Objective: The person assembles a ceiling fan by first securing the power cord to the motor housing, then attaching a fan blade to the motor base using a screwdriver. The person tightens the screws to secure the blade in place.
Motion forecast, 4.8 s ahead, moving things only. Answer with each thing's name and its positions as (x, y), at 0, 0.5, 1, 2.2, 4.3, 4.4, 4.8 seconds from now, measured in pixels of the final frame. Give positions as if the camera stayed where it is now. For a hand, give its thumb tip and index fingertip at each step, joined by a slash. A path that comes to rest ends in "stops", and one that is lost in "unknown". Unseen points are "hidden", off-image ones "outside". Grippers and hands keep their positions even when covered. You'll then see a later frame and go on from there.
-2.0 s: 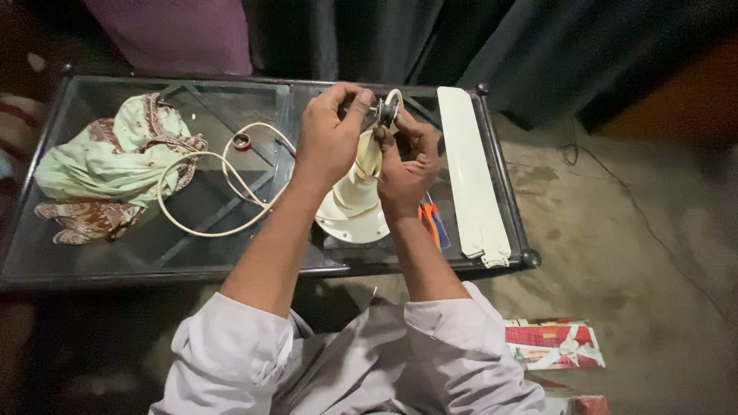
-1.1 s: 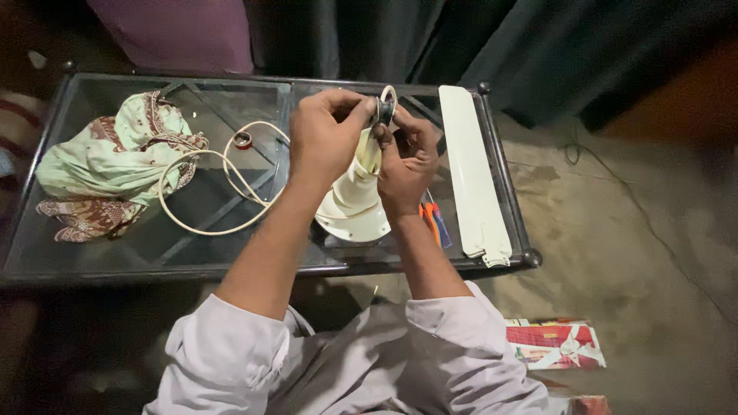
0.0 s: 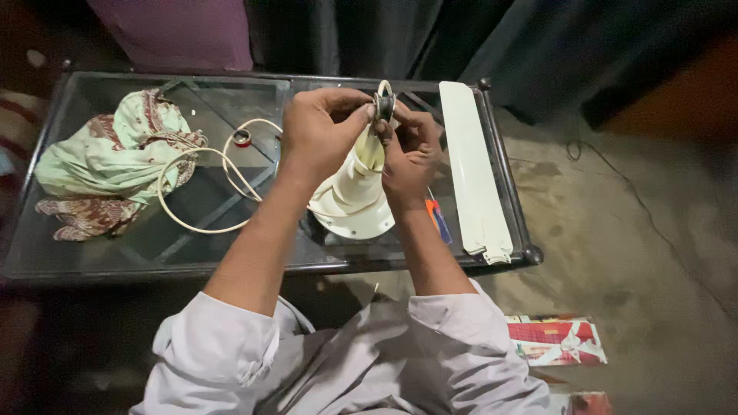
white power cord with plug: (227, 179) (227, 179) (227, 179) (227, 179) (232, 157) (231, 163) (243, 175)
left hand: (371, 107)/(372, 100) (369, 120)/(371, 96) (369, 115)/(366, 98) (345, 211)/(328, 170) (199, 59)/(195, 56) (198, 79)/(189, 70) (198, 137)/(167, 113)
right hand: (379, 123)/(391, 116) (378, 120)/(389, 112) (377, 122)/(384, 112) (407, 154)/(424, 135) (367, 27)/(367, 35) (385, 18)/(387, 35) (450, 184)/(462, 176)

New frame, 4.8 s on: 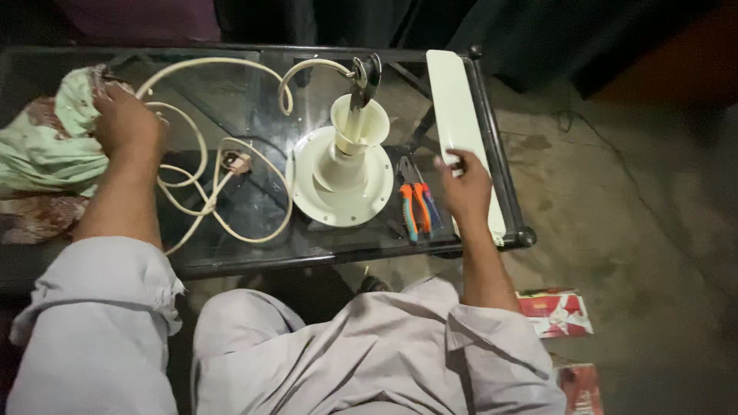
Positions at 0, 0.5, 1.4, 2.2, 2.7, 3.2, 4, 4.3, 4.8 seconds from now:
white power cord with plug: (210, 161) (215, 172) (202, 173) (197, 182) (190, 187) stops
purple and red screwdriver: (429, 201) (429, 201) (429, 201) (429, 201) (429, 201) (423, 194) (434, 181) (407, 180) (390, 155)
left hand: (152, 121)/(111, 94) (180, 127)/(140, 107) (286, 223)/(238, 183) (273, 214)/(247, 180) (305, 227)/(273, 190) (336, 231)/(303, 205) (342, 228)/(320, 222) (336, 216)/(327, 218) (343, 219)/(332, 220)
right hand: (437, 162)/(449, 152) (415, 205)/(432, 187) (416, 203)/(423, 188) (421, 198)/(430, 184) (419, 204)/(424, 190) (418, 202)/(431, 194) (436, 172)/(441, 167) (405, 178)/(416, 169) (404, 161)/(418, 127)

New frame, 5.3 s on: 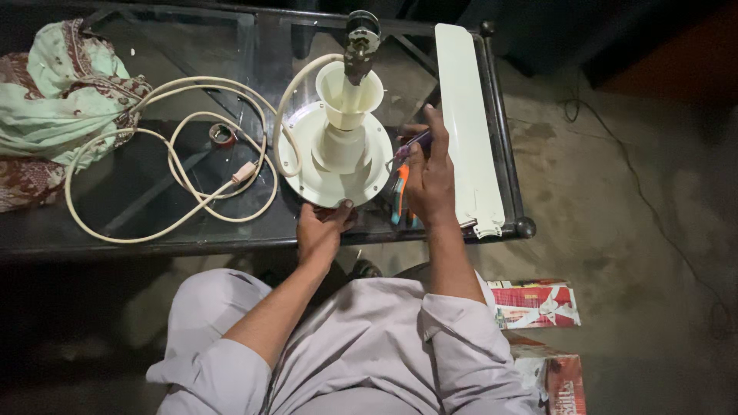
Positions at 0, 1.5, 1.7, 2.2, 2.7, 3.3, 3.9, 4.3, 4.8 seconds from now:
purple and red screwdriver: (411, 146) (409, 147) (407, 146) (404, 148) (403, 146) (401, 153) (396, 152) (402, 145) (392, 173)
left hand: (348, 202)/(335, 200) (350, 199)/(341, 186) (348, 200)/(342, 186) (339, 198)/(340, 186) (340, 200)/(339, 183) (342, 200)/(342, 186) (341, 202)/(342, 184) (345, 202)/(340, 183) (349, 201)/(348, 186)
right hand: (415, 146)/(429, 107) (404, 140)/(421, 113) (403, 139)/(420, 111) (405, 142)/(419, 105) (400, 147)/(399, 115) (403, 156)/(410, 145) (405, 150)/(418, 141) (411, 151)/(420, 145) (402, 180)/(403, 176)

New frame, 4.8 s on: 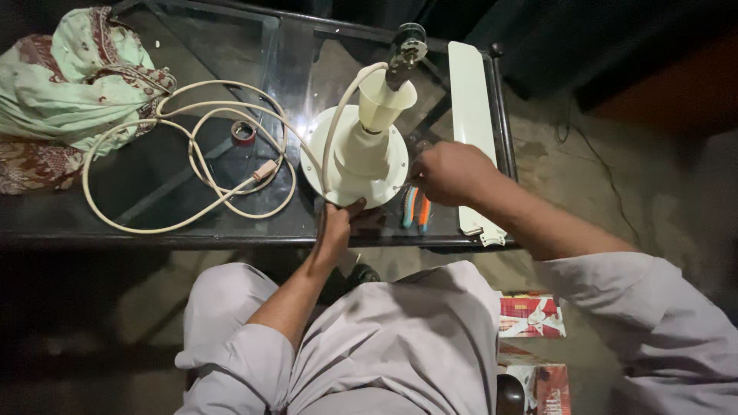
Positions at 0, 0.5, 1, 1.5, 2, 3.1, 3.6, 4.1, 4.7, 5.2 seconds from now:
right hand: (422, 183)/(421, 180) (409, 178)/(418, 178) (408, 175)/(418, 172) (411, 179)/(426, 175) (418, 181)/(424, 175) (408, 184)/(424, 176) (415, 172)/(416, 170) (419, 183)/(426, 176) (402, 189)/(403, 176) (401, 187)/(402, 177)

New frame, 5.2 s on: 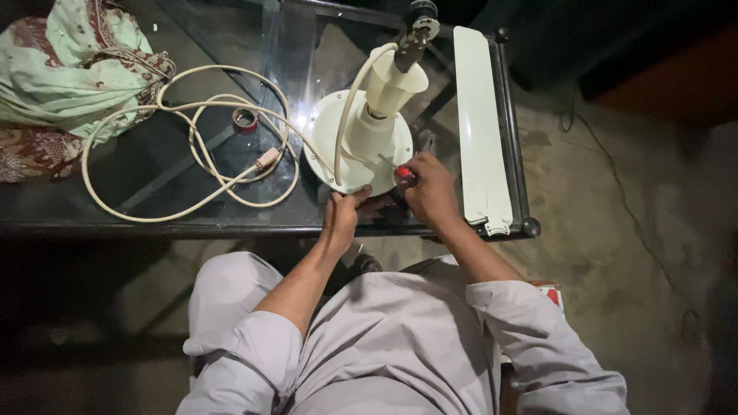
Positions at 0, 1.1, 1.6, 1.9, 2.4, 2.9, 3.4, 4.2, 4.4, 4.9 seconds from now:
purple and red screwdriver: (405, 173) (396, 173) (395, 170) (396, 168) (393, 174) (392, 169) (398, 172) (401, 173) (461, 143) (426, 117)
right hand: (402, 178)/(403, 167) (402, 182)/(399, 169) (401, 180)/(400, 169) (403, 180)/(403, 172) (398, 187)/(397, 169) (399, 179)/(401, 172) (398, 182)/(397, 165) (409, 178)/(404, 166) (442, 157)/(448, 152) (424, 134)/(425, 121)

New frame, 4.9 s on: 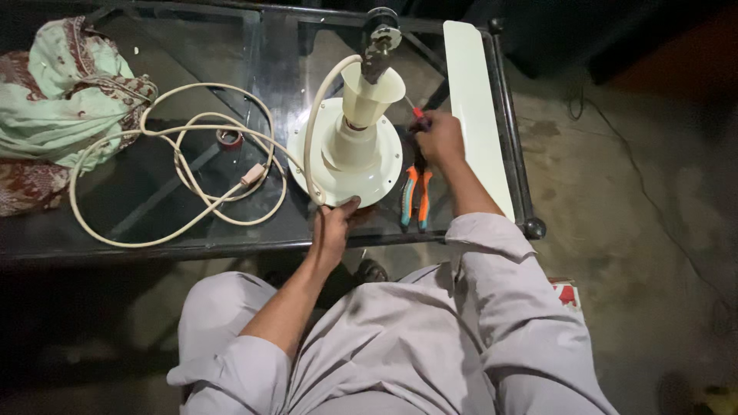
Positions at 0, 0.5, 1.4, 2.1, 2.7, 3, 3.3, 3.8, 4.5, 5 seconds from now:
purple and red screwdriver: (420, 116) (454, 109) (438, 140) (425, 138) (421, 137) (421, 131) (418, 139) (417, 133) (410, 139) (409, 139)
right hand: (419, 134)/(420, 121) (442, 125)/(455, 108) (443, 112)/(455, 128) (422, 113)/(436, 122) (417, 121)/(435, 112) (413, 128)/(429, 114) (413, 133)/(421, 122) (427, 130)/(416, 103) (406, 145)/(408, 122) (426, 133)/(407, 118)

